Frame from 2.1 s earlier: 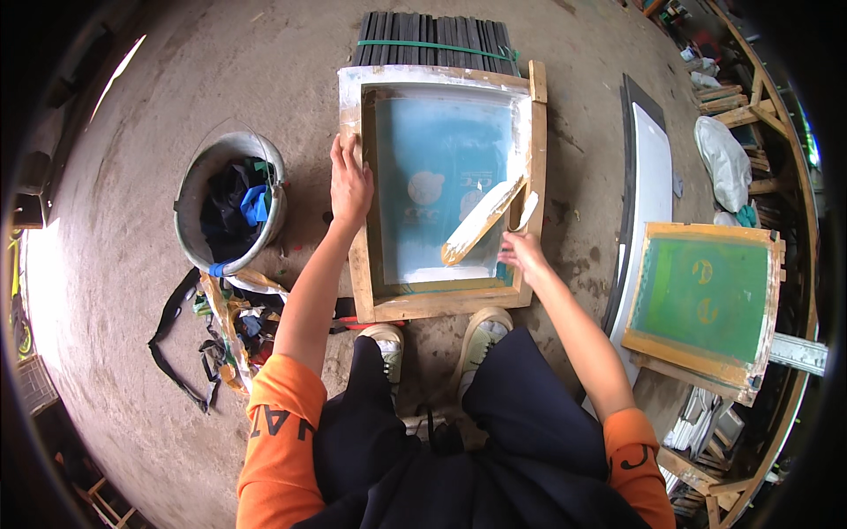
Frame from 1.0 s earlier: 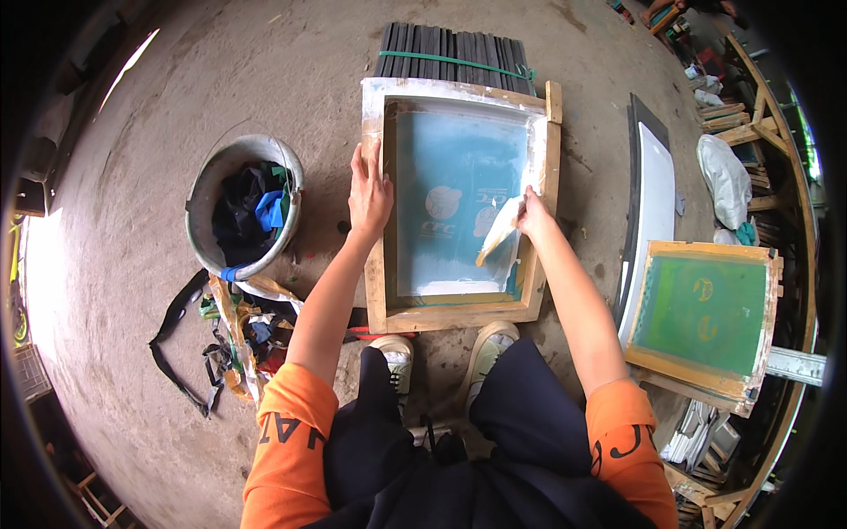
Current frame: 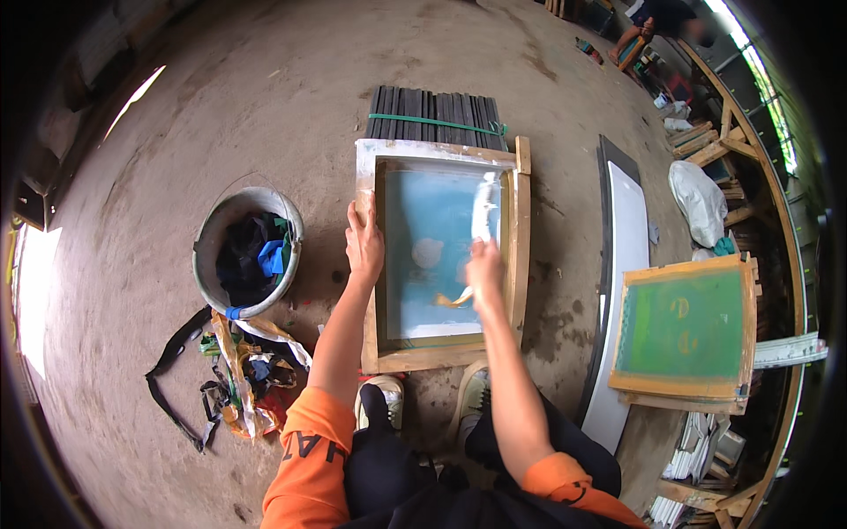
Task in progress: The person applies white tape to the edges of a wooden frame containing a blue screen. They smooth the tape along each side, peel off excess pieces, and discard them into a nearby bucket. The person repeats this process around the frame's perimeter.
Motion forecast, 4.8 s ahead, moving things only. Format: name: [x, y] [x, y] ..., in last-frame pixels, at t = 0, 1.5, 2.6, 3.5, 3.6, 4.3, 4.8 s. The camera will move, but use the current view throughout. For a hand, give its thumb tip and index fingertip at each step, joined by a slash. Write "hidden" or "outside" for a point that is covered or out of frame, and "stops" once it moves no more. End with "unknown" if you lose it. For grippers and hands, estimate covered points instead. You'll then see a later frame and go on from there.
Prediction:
white and tan tape strip: [482, 233] [412, 263] [264, 347] hidden hidden hidden hidden
left hand: [371, 231]/[370, 194] [354, 287]/[353, 281] [260, 364]/[251, 362] [362, 221]/[349, 193] [368, 213]/[351, 185] [377, 196]/[362, 172] [369, 197]/[360, 177]
right hand: [480, 239]/[473, 248] [449, 204]/[429, 192] [283, 354]/[273, 348] [498, 217]/[500, 202] [501, 214]/[505, 200] [493, 199]/[502, 183] [474, 204]/[484, 180]

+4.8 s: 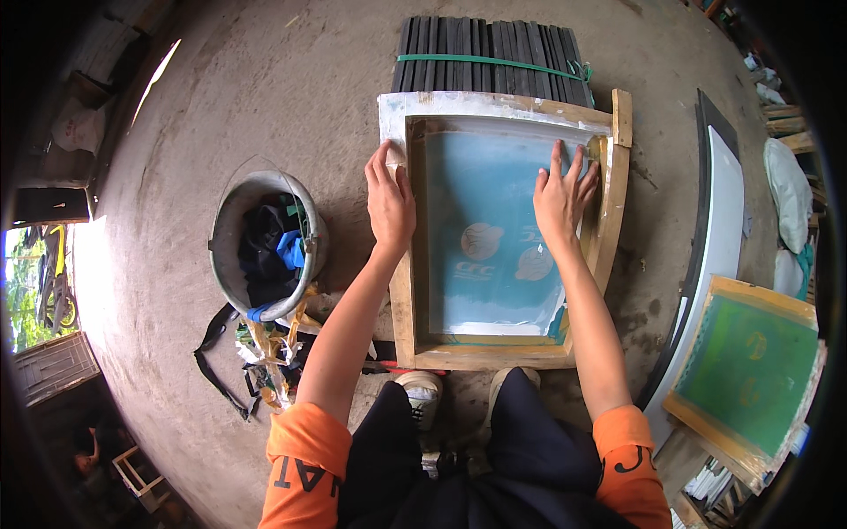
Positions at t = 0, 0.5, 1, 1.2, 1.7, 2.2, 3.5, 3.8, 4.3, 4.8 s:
left hand: [401, 169]/[386, 143] [416, 171]/[403, 146] [594, 156]/[592, 149] [594, 155]/[592, 151] [595, 156]/[593, 151] [593, 157]/[595, 148] [590, 153]/[588, 150] [576, 148]/[572, 144] [530, 174]/[534, 169] [592, 151]/[585, 145]
right hand: [546, 173]/[559, 143] [606, 171]/[626, 152] [605, 174]/[622, 159] [607, 175]/[622, 161] [609, 176]/[624, 164] [610, 176]/[623, 165] [609, 176]/[620, 165] stops

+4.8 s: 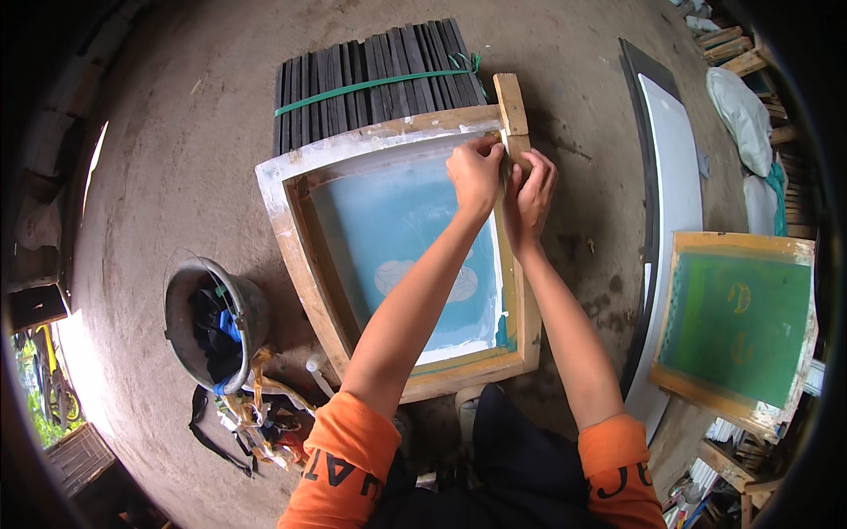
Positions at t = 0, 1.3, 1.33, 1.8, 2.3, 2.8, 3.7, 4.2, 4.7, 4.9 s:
left hand: [497, 146]/[489, 141] [494, 143]/[489, 140] [494, 143]/[490, 140] [496, 144]/[490, 141] [484, 156]/[485, 143] [481, 183]/[479, 167] [491, 177]/[480, 165] [500, 137]/[497, 139] [505, 141]/[502, 136] [505, 144]/[500, 134]
right hand: [516, 168]/[526, 155] [515, 167]/[526, 153] [515, 167]/[526, 153] [513, 168]/[525, 155] [517, 167]/[526, 154] [515, 166]/[525, 155] [529, 169]/[530, 168] stops

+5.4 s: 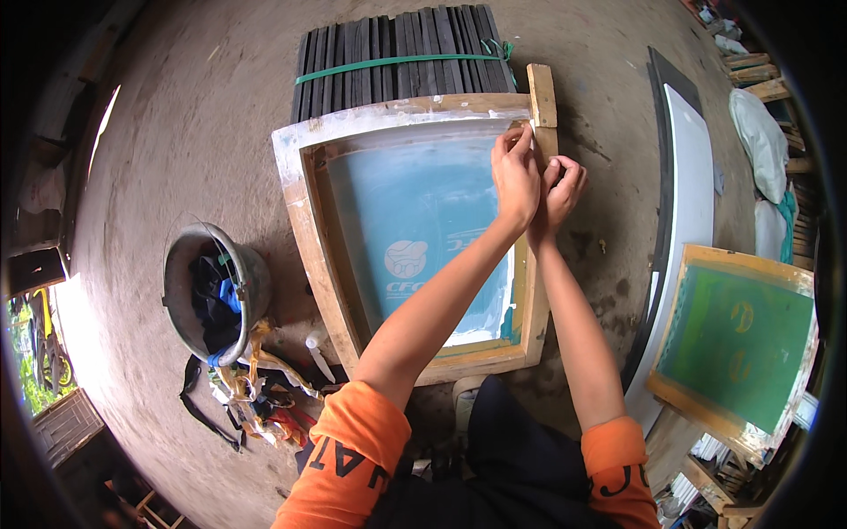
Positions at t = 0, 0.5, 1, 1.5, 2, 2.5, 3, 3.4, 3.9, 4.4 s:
left hand: [529, 150]/[527, 129] [525, 127]/[519, 129] [522, 125]/[517, 129] [520, 125]/[517, 127] [521, 124]/[517, 127] [519, 125]/[516, 127] [519, 130]/[514, 128] [522, 142]/[519, 129] [520, 134]/[518, 135] [517, 135]/[514, 133]

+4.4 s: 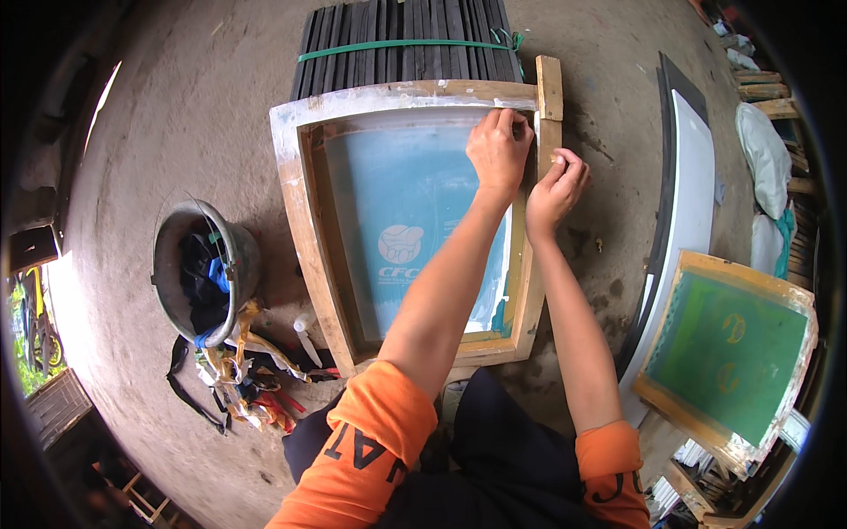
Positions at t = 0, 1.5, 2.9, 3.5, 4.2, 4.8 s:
left hand: [521, 126]/[517, 125] [515, 126]/[507, 124] [509, 129]/[502, 127] [520, 127]/[513, 127] [311, 131]/[297, 106] [319, 107]/[291, 98]
right hand: [560, 158]/[558, 152] [558, 161]/[562, 152] [531, 125]/[547, 125] [528, 131]/[535, 132] [530, 123]/[534, 125] [523, 138]/[530, 144]

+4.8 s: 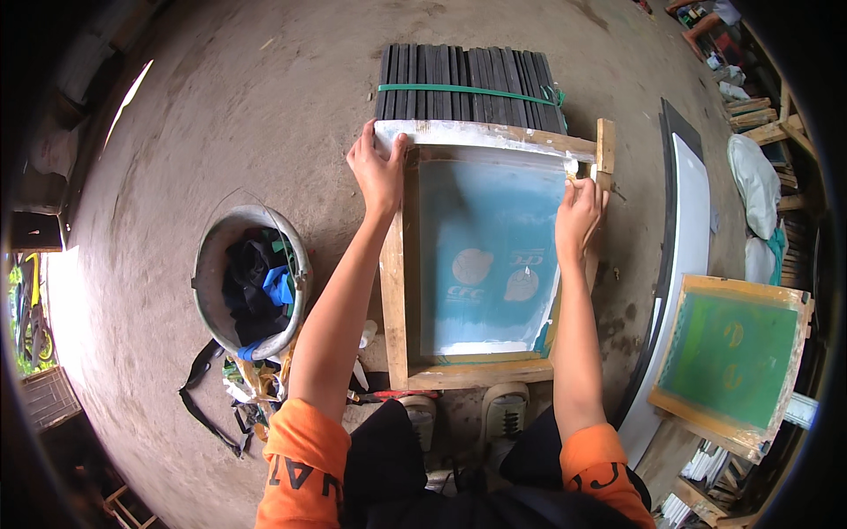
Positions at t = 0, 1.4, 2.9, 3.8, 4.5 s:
long white tape strip: [498, 157] [498, 214] [429, 247] [287, 307] [275, 385]
left hand: [402, 136]/[372, 123] [406, 133]/[372, 121] [400, 127]/[372, 122] [215, 381]/[210, 379] [264, 427]/[248, 417]
right hand: [568, 182]/[574, 187] [536, 304]/[535, 284] [439, 266]/[442, 271] [312, 310]/[309, 301] [281, 405]/[262, 400]

